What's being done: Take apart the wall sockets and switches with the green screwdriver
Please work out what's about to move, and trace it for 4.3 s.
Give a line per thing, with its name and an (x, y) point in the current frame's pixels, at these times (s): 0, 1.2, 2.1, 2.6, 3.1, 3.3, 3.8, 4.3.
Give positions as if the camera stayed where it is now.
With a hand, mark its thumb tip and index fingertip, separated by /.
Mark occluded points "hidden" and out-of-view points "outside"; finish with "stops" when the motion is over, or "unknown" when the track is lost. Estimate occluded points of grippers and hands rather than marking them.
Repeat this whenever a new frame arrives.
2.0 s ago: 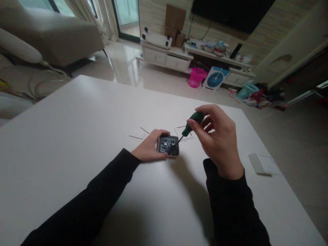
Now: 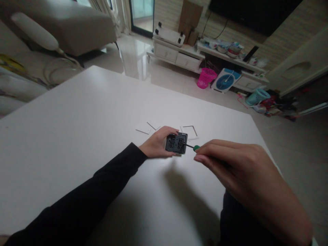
green-handled screwdriver: (198, 148) (203, 151) (206, 160) (208, 149) (208, 158) (208, 152) (205, 148) (207, 149)
right hand: (197, 157)/(198, 163) (205, 161)/(198, 154) (208, 171)/(197, 167) (212, 142)/(204, 142) (204, 167)/(200, 166) (209, 157)/(206, 156) (202, 150)/(205, 156) (210, 146)/(210, 148)

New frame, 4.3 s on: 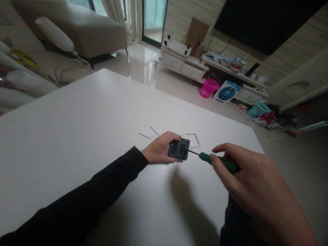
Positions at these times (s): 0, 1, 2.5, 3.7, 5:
right hand: (213, 156)/(213, 157) (215, 155)/(212, 150) (212, 162)/(206, 154) (205, 158)/(206, 163) (204, 154)/(207, 160)

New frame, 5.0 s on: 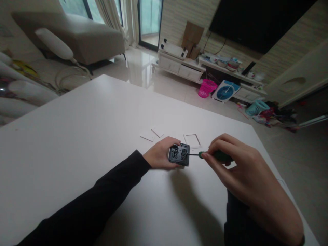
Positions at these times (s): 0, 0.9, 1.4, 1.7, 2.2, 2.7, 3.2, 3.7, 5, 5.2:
green-handled screwdriver: (209, 156) (210, 154) (208, 154) (208, 154) (208, 155) (209, 156) (205, 155) (227, 147) (201, 147) (201, 147)
left hand: (180, 166)/(182, 146) (181, 167)/(182, 146) (181, 167)/(182, 146) (182, 167)/(182, 146) (180, 166)/(182, 146) (180, 166)/(182, 146) (180, 166)/(181, 146) (174, 158)/(177, 141) (171, 144)/(172, 141) (172, 144)/(173, 141)
right hand: (206, 155)/(210, 161) (207, 147)/(212, 150) (204, 146)/(212, 153) (202, 148)/(209, 156) (205, 152)/(208, 152) (206, 154)/(209, 155) (200, 152)/(206, 149) (236, 145)/(238, 152) (210, 144)/(212, 148) (210, 144)/(211, 148)

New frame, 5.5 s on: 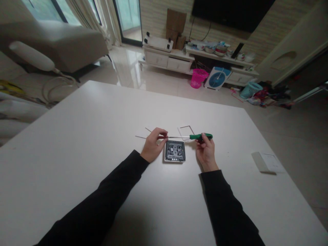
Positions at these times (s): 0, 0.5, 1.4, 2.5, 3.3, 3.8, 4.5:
left hand: (167, 138)/(168, 135) (167, 139)/(169, 135) (167, 139)/(169, 135) (168, 140)/(169, 136) (169, 141)/(170, 136) (169, 141)/(171, 137) (172, 163)/(173, 142)
right hand: (202, 132)/(204, 135) (202, 132)/(204, 136) (202, 132)/(205, 136) (202, 133)/(203, 136) (203, 132)/(204, 137) (202, 132)/(204, 136) (209, 131)/(210, 137)

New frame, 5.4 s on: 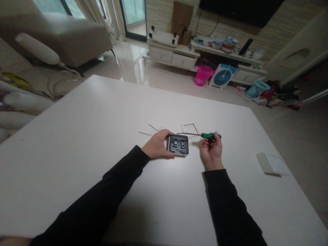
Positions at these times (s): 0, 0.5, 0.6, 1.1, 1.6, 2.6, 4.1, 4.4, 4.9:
green-handled screwdriver: (207, 135) (209, 135) (214, 135) (212, 119) (198, 119) (192, 121) (185, 126) (185, 127) (182, 127)
square black switch body: (179, 145) (178, 142) (178, 141) (177, 138) stops
left hand: (176, 156)/(174, 137) (176, 153)/(175, 132) (176, 153)/(175, 132) (177, 149)/(172, 128) (176, 148)/(172, 128) (178, 148)/(172, 128) (179, 150)/(173, 129) (178, 149)/(173, 129) (180, 150)/(174, 131)

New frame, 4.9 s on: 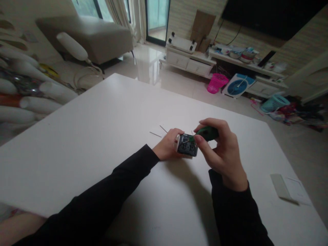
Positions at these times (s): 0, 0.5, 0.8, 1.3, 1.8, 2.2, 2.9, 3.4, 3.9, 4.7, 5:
green-handled screwdriver: (201, 135) (204, 143) (207, 146) (202, 143) (201, 143) (202, 146) (200, 144) (202, 145) (199, 143) (201, 147) (198, 145)
right hand: (194, 139)/(197, 124) (200, 135)/(207, 140) (194, 143)/(201, 150) (197, 135)/(200, 141) (205, 142)/(199, 142) (200, 141)/(202, 138) (202, 148)/(195, 145) (196, 140)/(194, 142) (205, 144)/(193, 138) (197, 148)/(196, 153) (201, 146)/(195, 140)

